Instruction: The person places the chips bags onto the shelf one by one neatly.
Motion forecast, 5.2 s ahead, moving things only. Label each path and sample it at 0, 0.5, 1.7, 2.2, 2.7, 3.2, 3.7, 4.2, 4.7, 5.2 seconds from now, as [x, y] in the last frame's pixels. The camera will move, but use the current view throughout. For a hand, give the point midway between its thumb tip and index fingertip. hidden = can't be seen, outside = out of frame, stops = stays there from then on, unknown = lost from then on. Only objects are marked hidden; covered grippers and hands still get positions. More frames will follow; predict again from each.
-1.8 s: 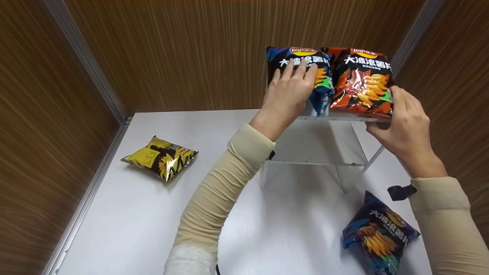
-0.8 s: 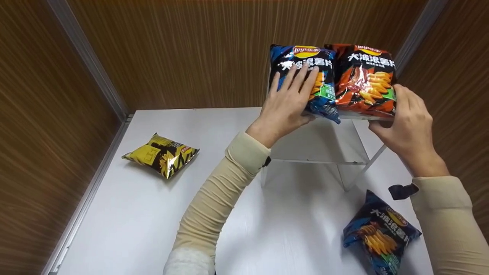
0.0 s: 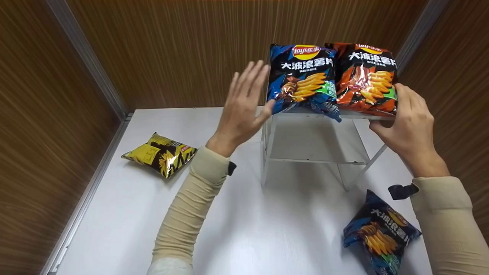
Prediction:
yellow and black chips bag: [161, 155] [161, 155] [161, 152] [161, 152] [162, 153] [163, 154] [169, 158] [178, 161] stops
left hand: [274, 83] [214, 103] [182, 158] unknown

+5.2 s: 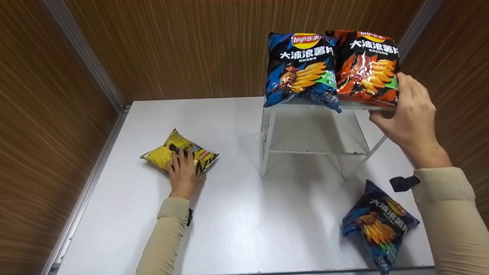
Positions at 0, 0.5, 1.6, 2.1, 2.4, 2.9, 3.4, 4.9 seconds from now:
yellow and black chips bag: [180, 154] [181, 154] [188, 146] [198, 158] [202, 166] [205, 174] [204, 174] [210, 168]
left hand: [202, 160] [196, 157] [182, 142] [184, 148] [187, 156] [181, 162] [204, 153] [230, 179]

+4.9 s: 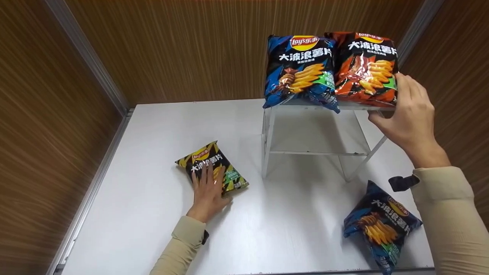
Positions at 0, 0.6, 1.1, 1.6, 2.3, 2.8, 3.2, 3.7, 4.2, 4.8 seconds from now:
yellow and black chips bag: [211, 170] [210, 168] [211, 169] [213, 170] [224, 177] [235, 182] [233, 183] [250, 190] [287, 186] [300, 155]
left hand: [231, 180] [222, 176] [214, 177] [214, 175] [220, 179] [231, 182] [230, 183] [247, 189] [281, 183] [302, 155]

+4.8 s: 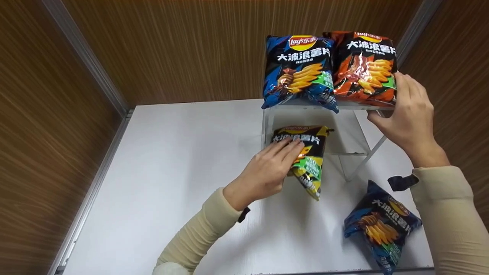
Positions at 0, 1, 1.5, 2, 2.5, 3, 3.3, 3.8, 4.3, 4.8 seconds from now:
yellow and black chips bag: [300, 155] [298, 129] [296, 123] stops
left hand: [301, 155] [304, 129] [302, 120] [321, 130] [323, 101] [309, 93] [303, 86] unknown

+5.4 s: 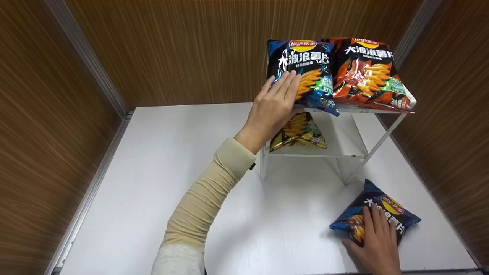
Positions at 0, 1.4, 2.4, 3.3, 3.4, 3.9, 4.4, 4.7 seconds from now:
blue and black chips bag: [374, 219] [380, 208] [376, 204] [359, 164] [358, 160] [357, 156] [353, 143] [352, 138]
right hand: [357, 222] [382, 217] [390, 216] [374, 174] [374, 170] [371, 163] [363, 147] [362, 140]

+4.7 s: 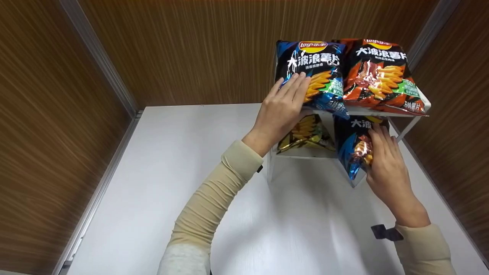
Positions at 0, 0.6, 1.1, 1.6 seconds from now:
blue and black chips bag: [362, 141] [358, 130] stops
right hand: [373, 144] [363, 133] [360, 127] [360, 136]

